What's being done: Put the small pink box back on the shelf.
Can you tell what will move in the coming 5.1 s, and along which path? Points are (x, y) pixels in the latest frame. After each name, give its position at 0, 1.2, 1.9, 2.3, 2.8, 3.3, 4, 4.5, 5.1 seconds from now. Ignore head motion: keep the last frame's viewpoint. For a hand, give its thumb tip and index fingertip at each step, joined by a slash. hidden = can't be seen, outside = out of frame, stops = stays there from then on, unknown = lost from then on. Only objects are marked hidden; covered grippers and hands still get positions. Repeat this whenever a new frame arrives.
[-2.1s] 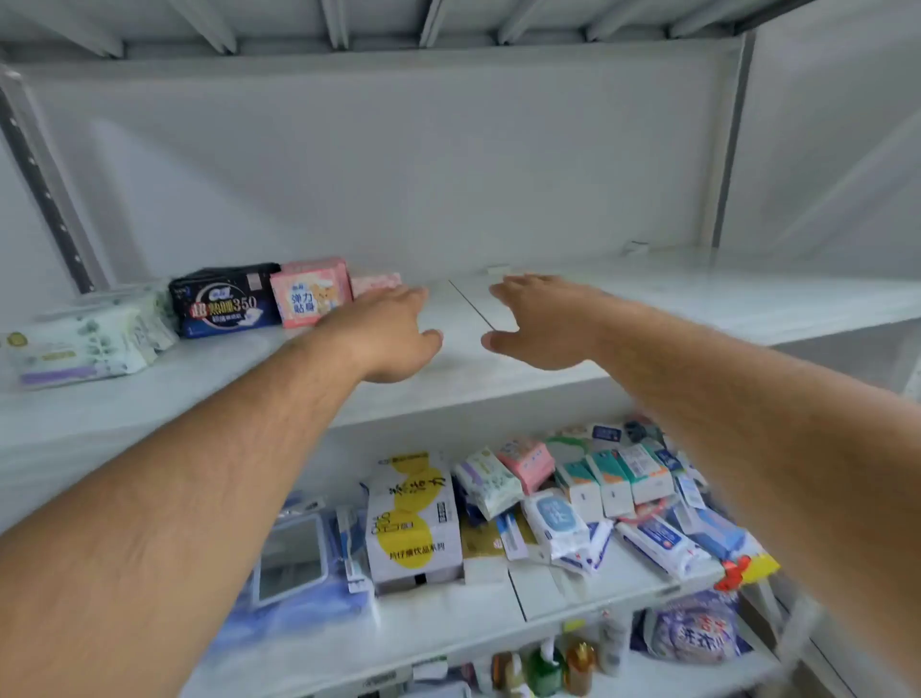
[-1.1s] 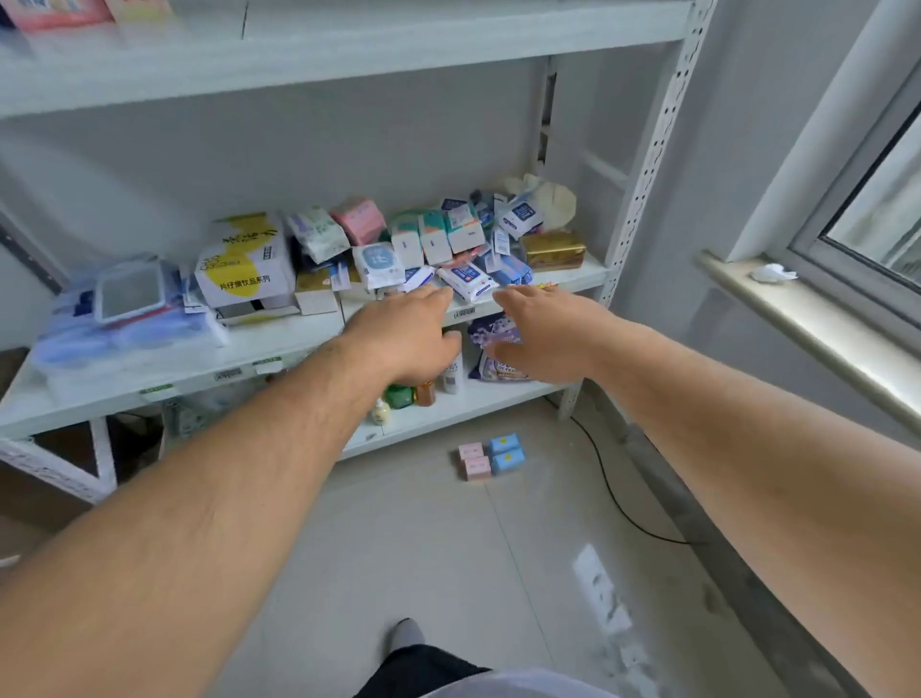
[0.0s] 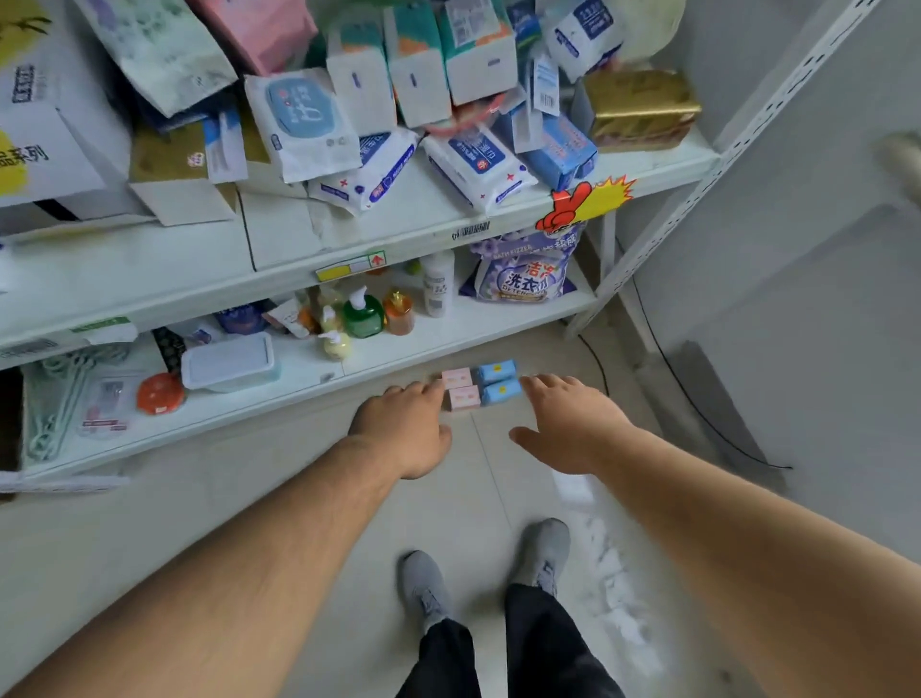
small pink box: (456, 379) (456, 379) (452, 388) (477, 368) (430, 279) hidden hidden hidden hidden
small pink box: (463, 399) (462, 397) (471, 408) (532, 404) (810, 461) hidden hidden hidden hidden
left hand: (448, 420)/(440, 374) (445, 389)/(445, 363) (443, 404)/(442, 387) (472, 394)/(454, 345) (375, 443)/(283, 184) unknown
right hand: (509, 427)/(523, 376) (471, 405)/(472, 378) (487, 412)/(483, 394) (559, 419)/(534, 371) unknown

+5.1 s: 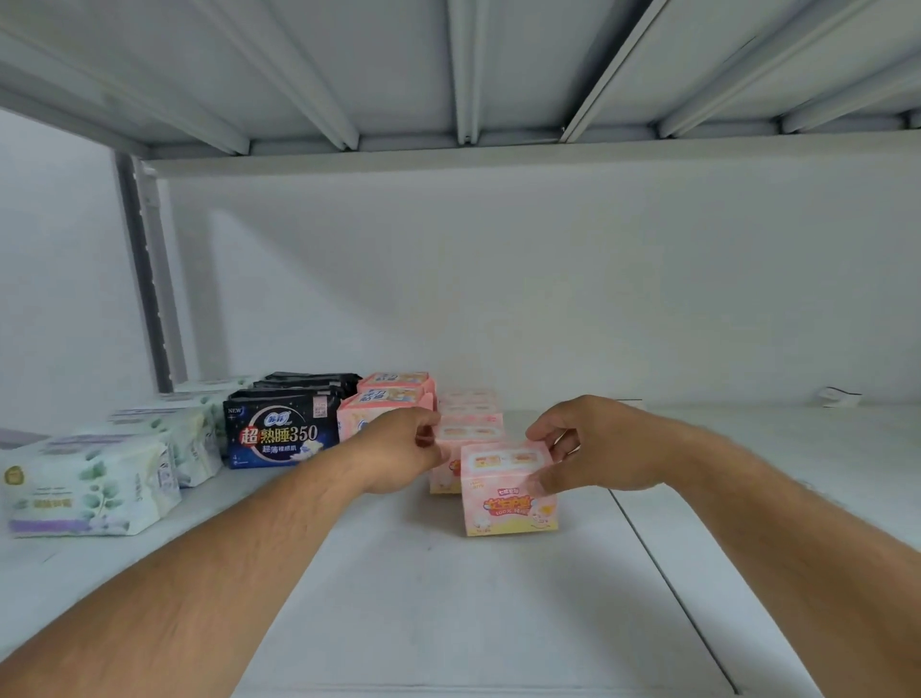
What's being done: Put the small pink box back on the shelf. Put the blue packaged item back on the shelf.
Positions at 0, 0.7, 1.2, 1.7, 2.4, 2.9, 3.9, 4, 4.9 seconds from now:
small pink box: (460, 445) (471, 434) (469, 434) (484, 439) stops
small pink box: (508, 489) (481, 477) stops
left hand: (447, 453)/(440, 431) (416, 458)/(456, 427) (416, 464)/(456, 437) (493, 501)/(471, 437) outside unknown
right hand: (529, 487)/(526, 434) (496, 472)/(500, 445) (488, 472)/(497, 439) (557, 509)/(570, 453) unknown

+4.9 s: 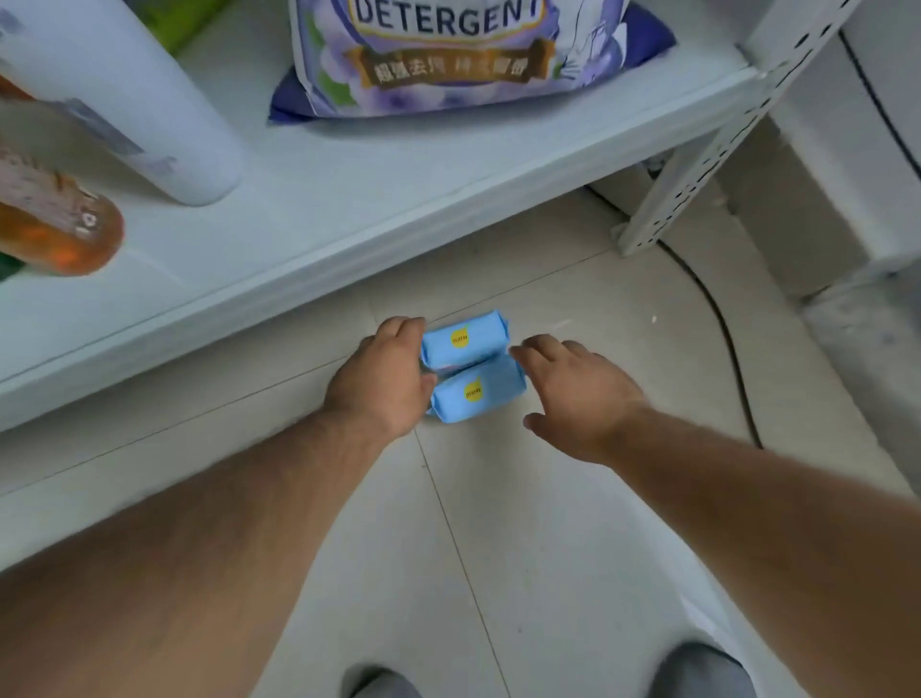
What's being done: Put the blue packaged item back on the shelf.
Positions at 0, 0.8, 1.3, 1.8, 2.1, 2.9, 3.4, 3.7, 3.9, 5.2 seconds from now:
blue sanitary pad pack: (476, 390) (496, 432) hidden hidden hidden hidden hidden hidden hidden hidden
right hand: (524, 413)/(514, 347) (543, 424)/(532, 392) unknown

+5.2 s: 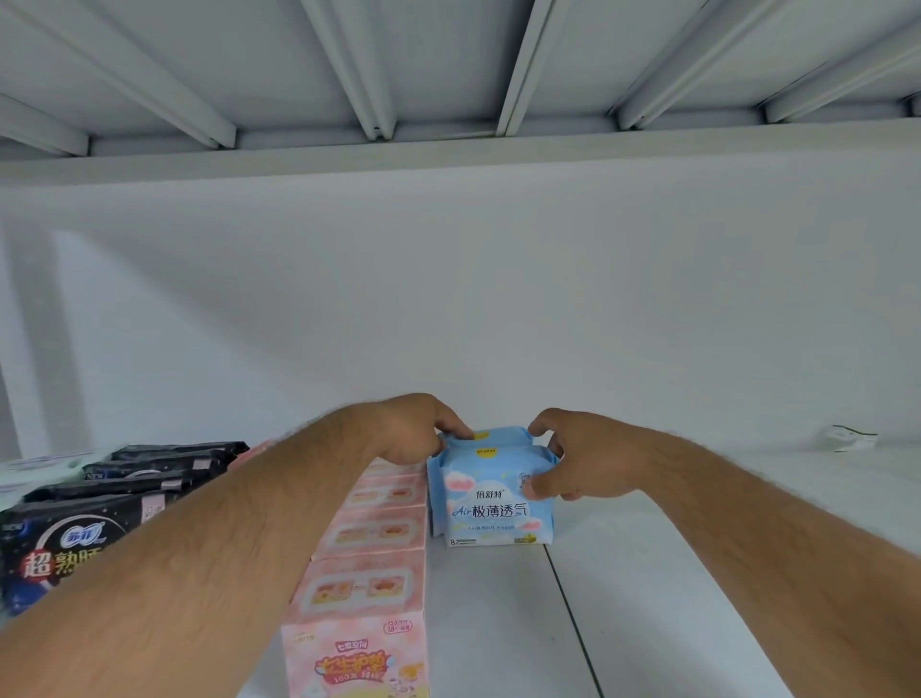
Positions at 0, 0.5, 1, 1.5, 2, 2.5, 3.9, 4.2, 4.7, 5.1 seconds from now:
left hand: (437, 438)/(471, 432) (437, 449)/(444, 419) (459, 482)/(446, 441) (302, 486)/(310, 450) (283, 550)/(339, 557) (297, 561)/(353, 562) (189, 576)/(236, 593) (3, 644)/(42, 671) outside outside/(97, 514)
right hand: (524, 490)/(527, 431) (565, 464)/(582, 435) (540, 485)/(525, 496) (554, 475)/(564, 475) (439, 504)/(412, 550) (409, 529)/(381, 542) (397, 530)/(375, 584) (253, 615)/(223, 697) (173, 648)/outside (224, 474)/(253, 540)

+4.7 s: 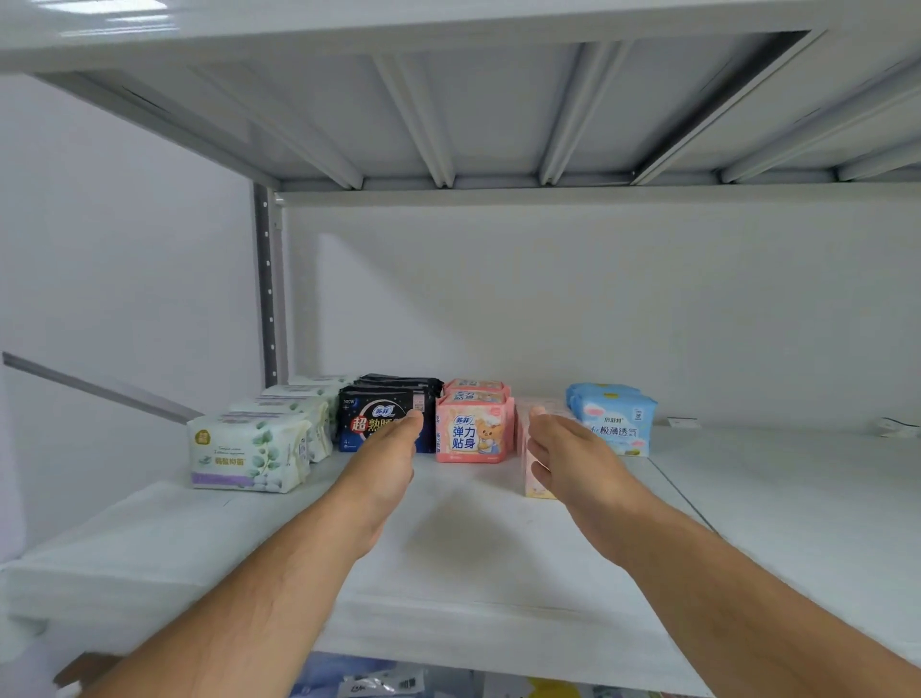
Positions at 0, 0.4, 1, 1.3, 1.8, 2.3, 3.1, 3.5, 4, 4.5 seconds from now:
left hand: (417, 411)/(415, 407) (431, 374)/(438, 385) (429, 380)/(447, 400) (443, 384)/(464, 403) (362, 394)/(380, 404) (344, 389)/(362, 397) (313, 380)/(318, 365) (166, 388)/(178, 374) (176, 405)/(207, 427) (184, 379)/(187, 408)
right hand: (532, 418)/(510, 437) (540, 358)/(536, 395) (498, 358)/(501, 386) (491, 355)/(495, 383) (443, 347)/(442, 381) (403, 356)/(411, 382) (404, 348)/(424, 376) (368, 397)/(365, 420) (280, 423)/(285, 429) (305, 400)/(309, 423)

